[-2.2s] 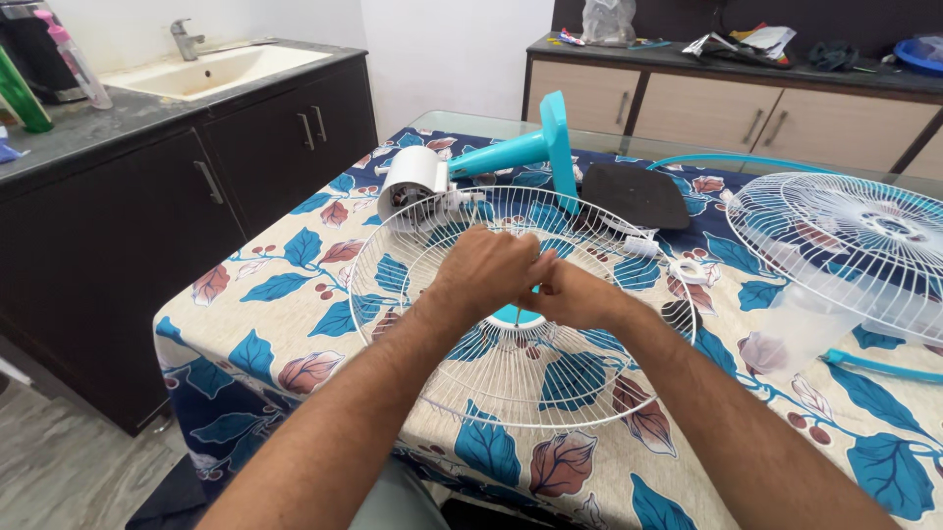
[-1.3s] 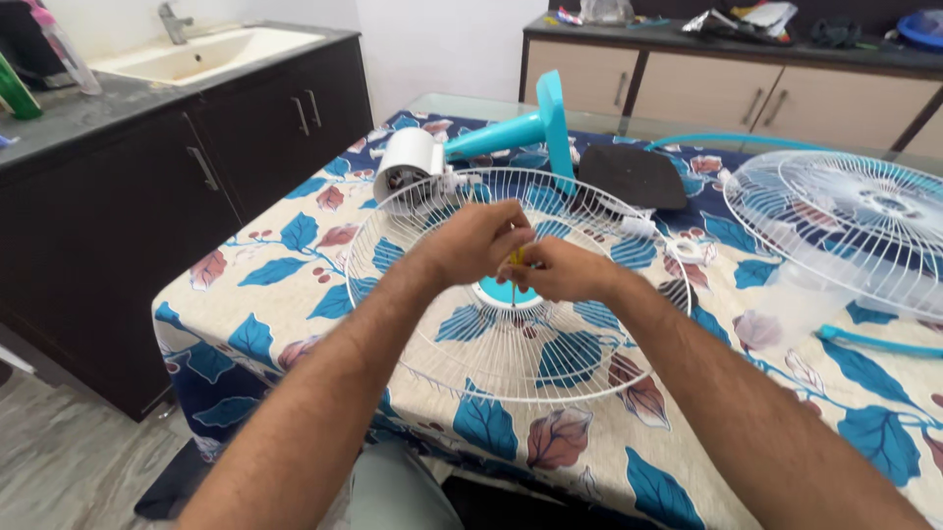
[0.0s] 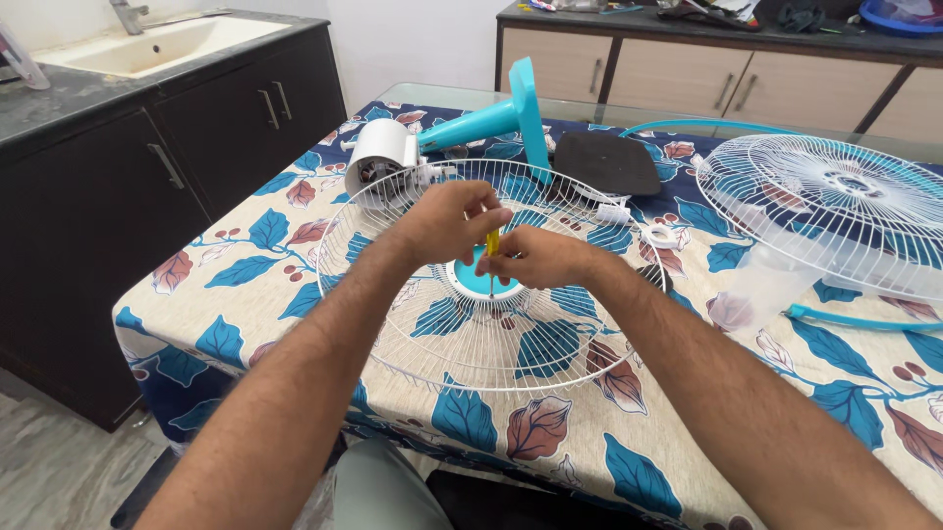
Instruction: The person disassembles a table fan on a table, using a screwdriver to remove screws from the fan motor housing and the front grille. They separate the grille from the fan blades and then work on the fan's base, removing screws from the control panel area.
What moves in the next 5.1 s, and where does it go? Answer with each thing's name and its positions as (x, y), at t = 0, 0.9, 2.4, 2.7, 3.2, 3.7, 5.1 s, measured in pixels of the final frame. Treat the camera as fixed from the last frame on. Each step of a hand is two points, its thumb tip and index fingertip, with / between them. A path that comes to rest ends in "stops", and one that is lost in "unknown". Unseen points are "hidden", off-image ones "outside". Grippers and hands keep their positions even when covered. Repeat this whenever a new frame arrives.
yellow-handled screwdriver: (492, 250) (548, 213) (574, 194) (641, 175) (594, 226) (594, 234) (641, 208)
left hand: (513, 213)/(497, 218) (487, 302)/(488, 294) (535, 182)/(543, 211) (544, 206)/(548, 217) (529, 306)/(541, 294) (526, 307)/(535, 303) (424, 210)/(409, 190)
right hand: (483, 264)/(483, 273) (530, 220)/(530, 232) (549, 186)/(548, 190) (615, 170)/(612, 173) (572, 223)/(570, 224) (572, 233)/(570, 235) (622, 208)/(634, 211)

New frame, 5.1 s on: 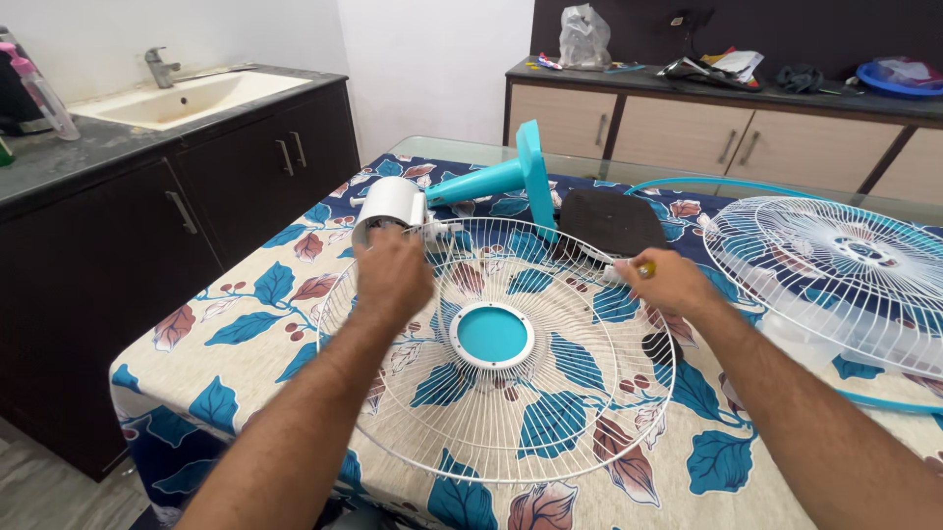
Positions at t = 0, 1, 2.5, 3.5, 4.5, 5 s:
yellow-handled screwdriver: (644, 269) (662, 247) (793, 259) (879, 126) (773, 277) (698, 258)
white wire fan grille: (492, 339) (531, 231) (592, 212) (797, 135) (789, 230) (780, 228)
round teal grille cap: (491, 334) (491, 334) (472, 262) (561, 226) (582, 245) (637, 258)
left hand: (423, 269)/(409, 249) (370, 290)/(376, 281) (500, 294)/(457, 230) (585, 273)/(561, 193) (599, 292)/(582, 219) (638, 315)/(630, 223)
right hand: (625, 270)/(636, 271) (640, 246)/(631, 253) (756, 244)/(746, 256) (877, 126)/(868, 106) (766, 289)/(778, 252) (663, 256)/(663, 266)

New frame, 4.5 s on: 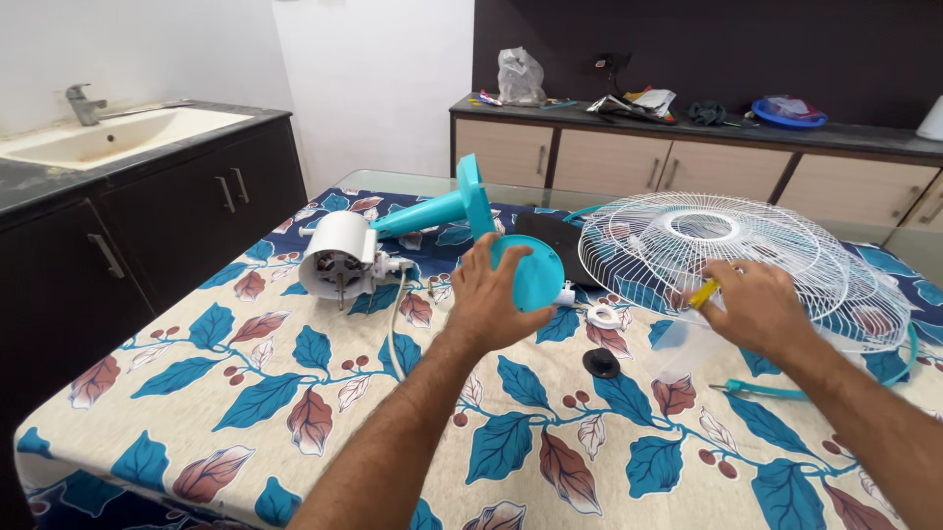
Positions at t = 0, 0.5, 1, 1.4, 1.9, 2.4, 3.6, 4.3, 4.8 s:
yellow-handled screwdriver: (703, 294) (636, 280) (763, 229) (678, 237) (526, 306) (528, 331) (710, 244) (673, 247) (542, 308)
round teal grille cap: (528, 274) (580, 283) (691, 237) (614, 257) (535, 345) (524, 336) (787, 257) (751, 247) (751, 247)
left hand: (547, 317)/(526, 249) (584, 337)/(570, 251) (494, 312)/(478, 252) (463, 319)/(452, 283) (417, 326)/(413, 315) (461, 335)/(459, 323) (491, 366)/(488, 327) (488, 365)/(486, 325) (483, 296)/(465, 289)
right hand: (698, 306)/(705, 271) (605, 280)/(606, 289) (744, 221)/(737, 231) (663, 227)/(657, 224) (507, 297)/(511, 296) (511, 351)/(506, 299) (703, 246)/(731, 234) (660, 233)/(667, 230) (525, 294)/(527, 295)

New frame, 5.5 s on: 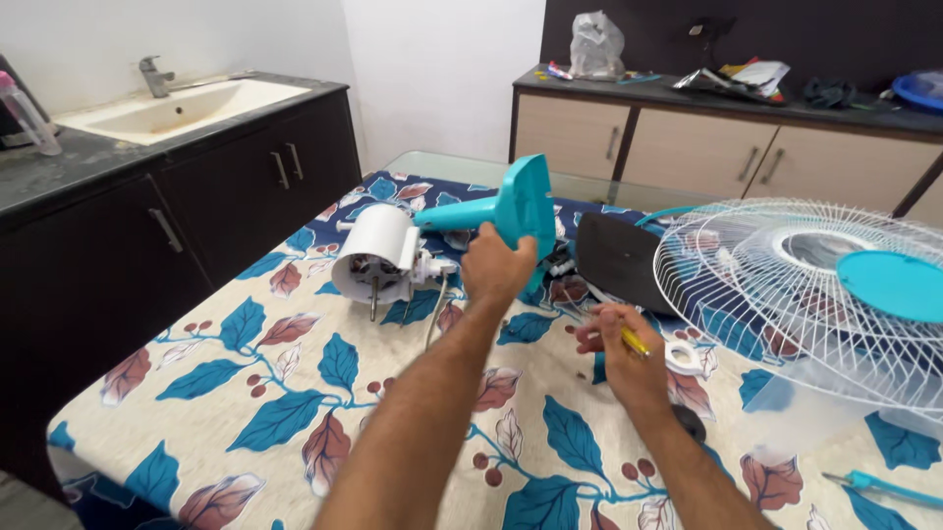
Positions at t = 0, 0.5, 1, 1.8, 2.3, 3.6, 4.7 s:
yellow-handled screwdriver: (629, 337) (609, 346) (580, 348) (601, 352) (596, 389) (618, 387) (618, 387)
teal fan base with neck: (520, 215) (492, 288) (486, 283) (481, 286) (480, 284) (490, 270) (478, 278)
black push-button switch block: (558, 265) (558, 265) (559, 341) (554, 353) (554, 353) (476, 298) (463, 294)
left hand: (524, 240)/(494, 240) (435, 289)/(432, 285) (438, 300)/(437, 298) (437, 295)/(439, 295) (434, 297)/(438, 297) (450, 297)/(455, 291) (467, 302)/(453, 282)
right hand: (606, 314)/(589, 314) (583, 323)/(583, 329) (566, 352)/(575, 327) (569, 328)/(568, 319) (618, 377)/(621, 357) (469, 307)/(487, 289) (488, 326)/(485, 318)

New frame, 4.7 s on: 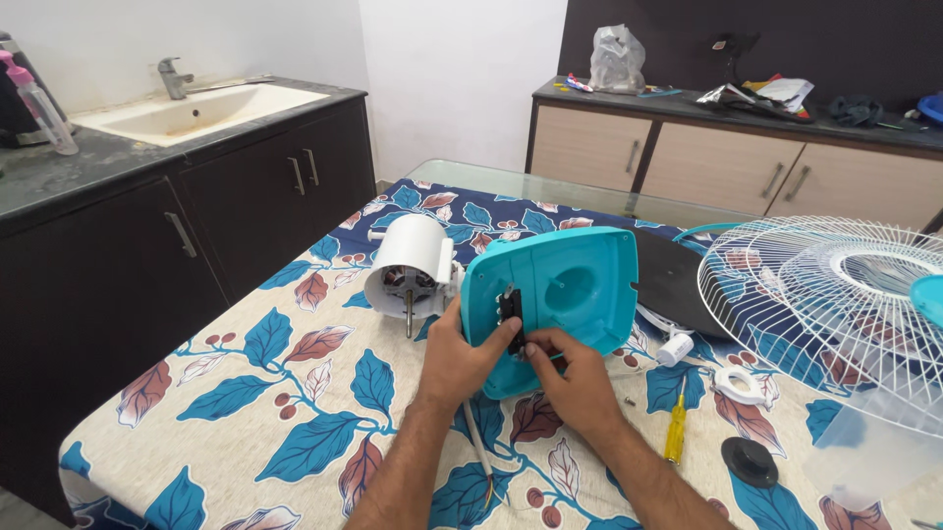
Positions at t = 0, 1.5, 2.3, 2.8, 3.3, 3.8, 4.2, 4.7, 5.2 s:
teal fan base with neck: (550, 306) (547, 300) (549, 300) (551, 302) (547, 302) (550, 304) (549, 304) (518, 281) (537, 298)
black push-button switch block: (510, 315) (507, 313) (509, 313) (511, 313) (509, 312) (513, 313) (512, 313) (484, 298) (504, 307)
left hand: (514, 324)/(497, 301) (510, 325)/(491, 294) (513, 324)/(494, 300) (518, 325)/(494, 303) (517, 323)/(493, 301) (520, 322)/(496, 295) (518, 324)/(496, 297) (492, 305)/(470, 286) (509, 317)/(487, 293)
right hand: (530, 348)/(526, 339) (515, 357)/(521, 332) (519, 361)/(519, 354) (517, 365)/(520, 359) (536, 340)/(533, 328) (644, 397)/(653, 392) (637, 397)/(630, 385) (677, 346)/(673, 342) (655, 363)/(640, 355)

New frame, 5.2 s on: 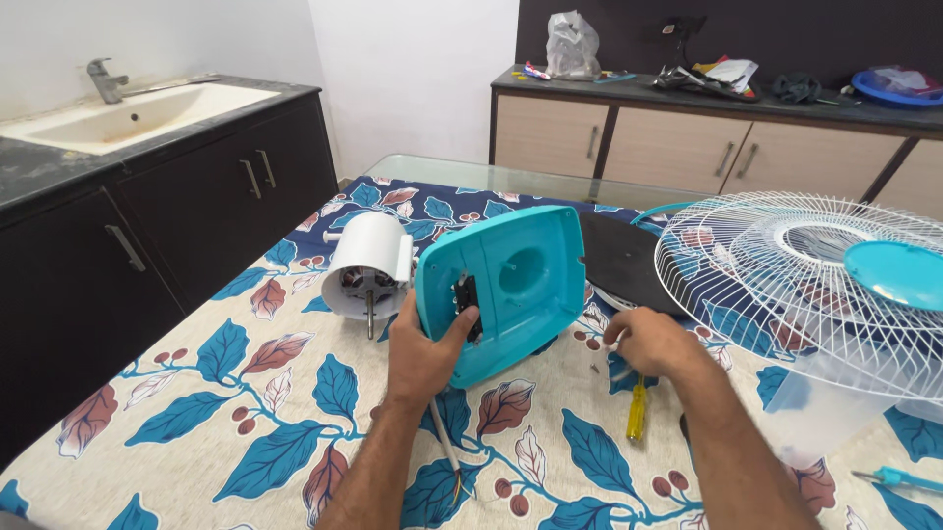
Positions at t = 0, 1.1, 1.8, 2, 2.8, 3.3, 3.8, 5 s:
teal fan base with neck: (501, 291) (461, 261) (513, 291) (512, 293) (514, 293) (514, 288) (513, 291) (508, 294)
black push-button switch block: (467, 303) (430, 286) (481, 306) stops
left hand: (474, 313)/(451, 290) (434, 290)/(415, 276) (489, 315)/(466, 301) (487, 314)/(464, 300) (487, 315)/(465, 301) (485, 318)/(464, 304) (484, 318)/(463, 303) (481, 317)/(459, 294)
right hand: (621, 348)/(607, 341) (524, 341)/(526, 338) (496, 276)/(496, 275) (485, 284)/(485, 281) (484, 283)/(489, 281) (480, 281)/(491, 286) (477, 284)/(488, 288) (685, 319)/(688, 322)

